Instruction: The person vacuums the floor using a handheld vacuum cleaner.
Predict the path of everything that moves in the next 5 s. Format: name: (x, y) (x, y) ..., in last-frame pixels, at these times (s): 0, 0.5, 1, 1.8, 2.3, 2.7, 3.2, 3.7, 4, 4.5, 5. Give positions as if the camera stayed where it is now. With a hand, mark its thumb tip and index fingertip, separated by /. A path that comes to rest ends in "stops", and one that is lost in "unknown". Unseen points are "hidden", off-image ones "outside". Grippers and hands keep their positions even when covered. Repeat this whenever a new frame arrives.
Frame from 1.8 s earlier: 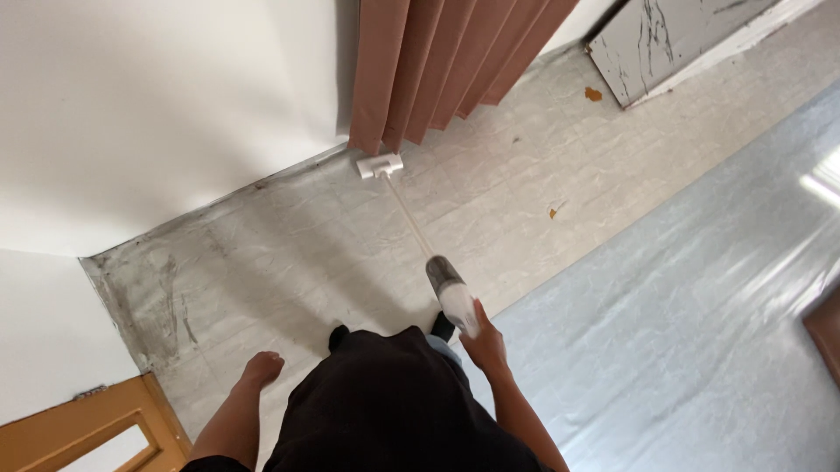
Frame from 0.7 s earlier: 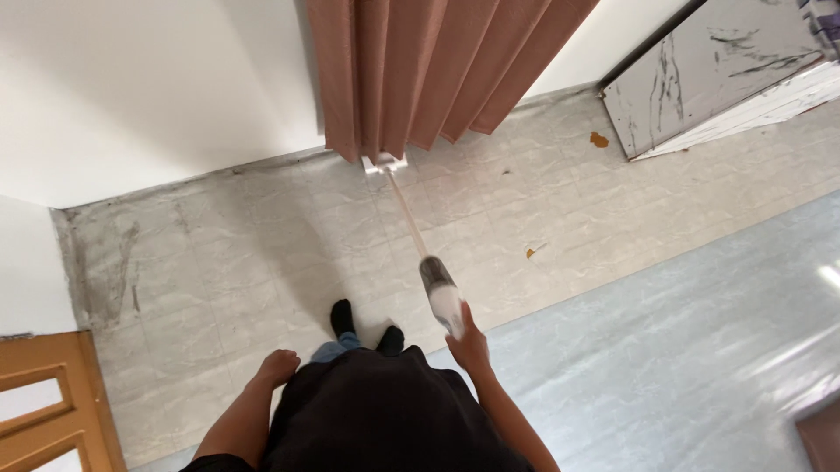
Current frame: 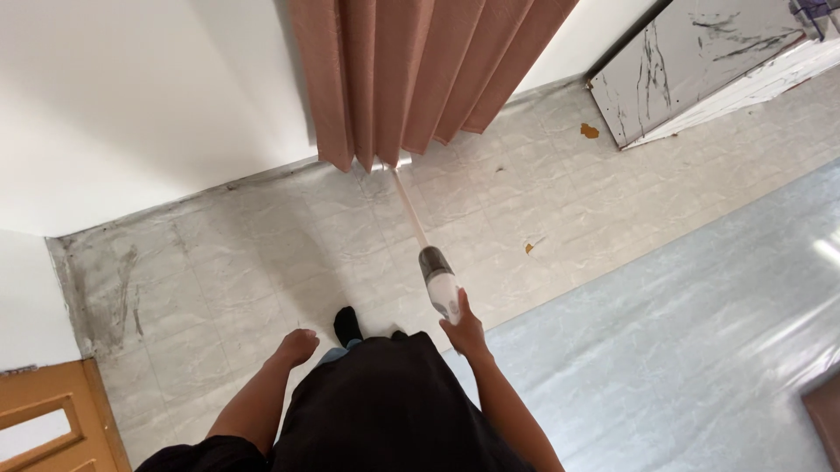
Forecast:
white stick vacuum cleaner: (434, 264) (432, 283) (429, 305) (426, 317) (427, 248) (478, 285) (492, 238) (498, 231) (494, 235) (485, 242) (508, 258)
left hand: (323, 333)/(320, 334) (291, 356)/(289, 361) (315, 327)/(311, 331) (309, 316)/(309, 315) (283, 323)/(277, 320) (345, 322)/(344, 326) (378, 301)/(370, 298) (382, 315)/(378, 321) (379, 295)/(372, 294) (354, 282)/(349, 283) (379, 283)/(376, 279)
right hand: (441, 322)/(464, 287) (443, 345)/(465, 308) (438, 375)/(463, 335) (436, 388)/(459, 351) (434, 307)/(458, 274) (494, 349)/(513, 314) (511, 291)/(527, 256) (509, 286)/(527, 252) (508, 290)/(526, 255) (494, 302)/(516, 267) (526, 318)/(544, 280)

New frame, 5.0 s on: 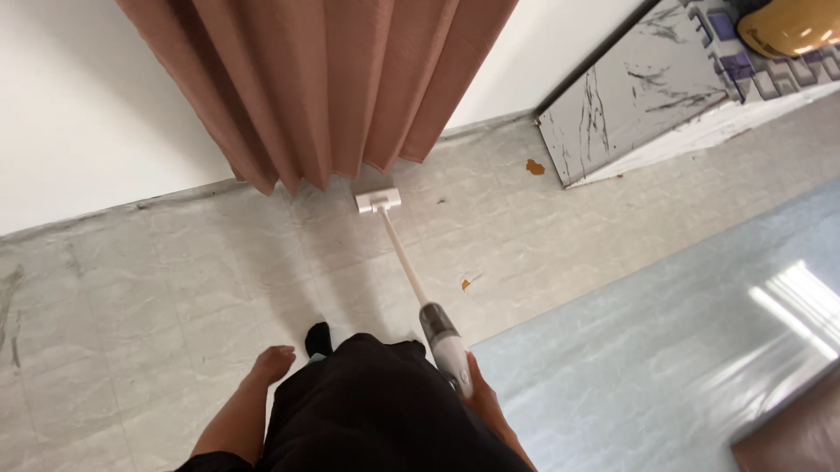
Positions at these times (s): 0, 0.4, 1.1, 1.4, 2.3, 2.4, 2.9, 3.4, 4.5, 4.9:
white stick vacuum cleaner: (437, 323) (448, 273) (454, 289) (458, 281) (487, 326) (487, 333) (493, 258) (515, 255) (496, 240) (503, 280)
left hand: (301, 348)/(301, 341) (336, 369)/(332, 376) (335, 375)/(332, 379) (335, 348)/(333, 352) (337, 345)/(332, 346) (337, 343)/(332, 340) (358, 337)/(348, 340) (398, 306)/(390, 306) (398, 290)/(393, 294) (376, 320)/(369, 327)
right hand: (452, 389)/(472, 348) (473, 325)/(484, 284) (480, 346)/(489, 303) (485, 334)/(497, 295) (501, 394)/(523, 357) (499, 393)/(522, 360) (509, 314)/(526, 278) (537, 306)/(550, 273) (510, 295)/(526, 259) (528, 342)/(542, 301)

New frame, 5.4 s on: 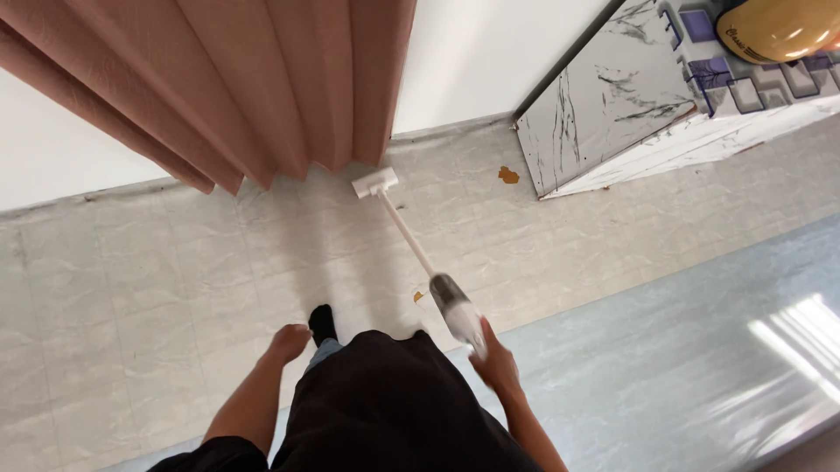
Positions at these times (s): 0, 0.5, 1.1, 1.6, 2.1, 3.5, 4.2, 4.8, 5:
white stick vacuum cleaner: (446, 292) (450, 260) (476, 285) (468, 302) (460, 246) (503, 242) (526, 269) (535, 286) (529, 248)
left hand: (315, 325)/(313, 330) (337, 353)/(332, 356) (345, 315)/(342, 320) (338, 286)/(334, 289) (330, 290)/(325, 296) (401, 306)/(397, 308) (393, 304)/(386, 312) (382, 307)/(378, 312) (374, 314)/(367, 315)
right hand: (472, 354)/(487, 314) (470, 318)/(485, 282) (492, 345)/(510, 312) (477, 362)/(501, 334) (464, 304)/(492, 279) (528, 297)/(539, 256) (547, 327)/(564, 295) (552, 344)/(573, 313) (543, 306)/(564, 276)

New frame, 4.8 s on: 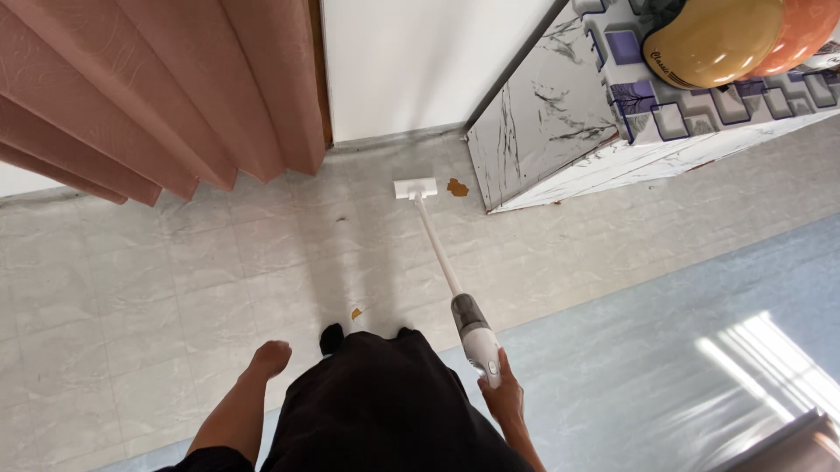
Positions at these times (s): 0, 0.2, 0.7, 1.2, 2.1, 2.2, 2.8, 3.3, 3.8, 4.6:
white stick vacuum cleaner: (467, 315) (463, 276) (503, 294) (509, 244) (526, 258) (536, 283) (542, 303) (552, 329) (527, 237) (537, 294)
left hand: (299, 339)/(298, 343) (292, 347)/(287, 346) (353, 336)/(349, 342) (374, 339)/(368, 340) (385, 370)/(377, 368) (381, 378)/(373, 376) (399, 406)/(392, 402) outside (419, 411)/(409, 405) (419, 393)/(410, 389)
right hand: (479, 377)/(504, 344) (474, 337)/(497, 306) (521, 350)/(541, 316) (529, 296)/(543, 265) (546, 311)/(560, 277) (555, 339)/(572, 301) (564, 364)/(581, 329) (572, 384)/(590, 347) (544, 282)/(557, 247) (554, 347)/(568, 306)

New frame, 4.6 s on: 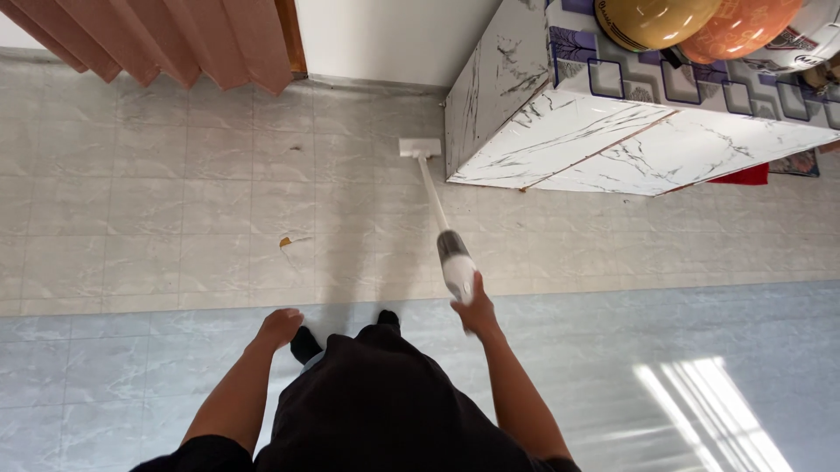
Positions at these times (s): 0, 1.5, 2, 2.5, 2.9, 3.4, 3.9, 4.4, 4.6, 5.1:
white stick vacuum cleaner: (451, 246) (427, 248) (458, 306) (454, 266) (450, 280) (405, 294) (373, 239) (374, 277) (370, 237) (388, 283)
left hand: (305, 311)/(302, 310) (276, 363)/(272, 361) (302, 345)/(299, 343) (308, 337)/(303, 335) (308, 328)/(306, 326) (248, 343)/(245, 340) (222, 331)/(222, 327) (209, 336)/(209, 332) (221, 332)/(220, 330) (232, 338)/(229, 337)
right hand: (453, 302)/(481, 268) (439, 304)/(462, 270) (474, 371)/(495, 336) (467, 323)/(488, 290) (454, 339)/(482, 305) (410, 359)/(439, 316) (373, 303)/(405, 272) (382, 348)/(411, 308) (378, 302)/(407, 267) (406, 352)/(425, 308)

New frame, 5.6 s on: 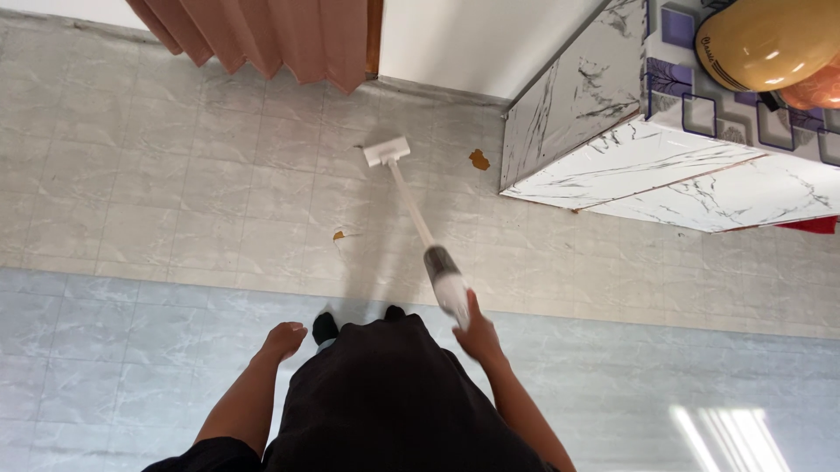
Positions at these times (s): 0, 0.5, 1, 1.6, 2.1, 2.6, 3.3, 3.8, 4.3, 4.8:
white stick vacuum cleaner: (440, 264) (445, 262) (469, 316) (460, 303) (429, 252) (388, 313) (373, 299) (367, 263) (371, 252) (371, 291)
left hand: (309, 326)/(304, 322) (317, 323)/(312, 320) (320, 327)/(314, 325) (322, 319)/(320, 317) (286, 308)/(284, 315) (204, 316)/(203, 314) (239, 303)/(240, 301) (232, 317)/(232, 313) (233, 323)/(231, 320) (223, 322)/(221, 332)
right hand: (455, 329)/(473, 287) (458, 324)/(478, 286) (482, 382)/(504, 353) (464, 371)/(493, 338) (426, 316)/(458, 287) (382, 387)/(415, 353) (371, 365)/(406, 333) (367, 332)/(399, 293) (375, 314)/(403, 274) (376, 363)/(404, 321)

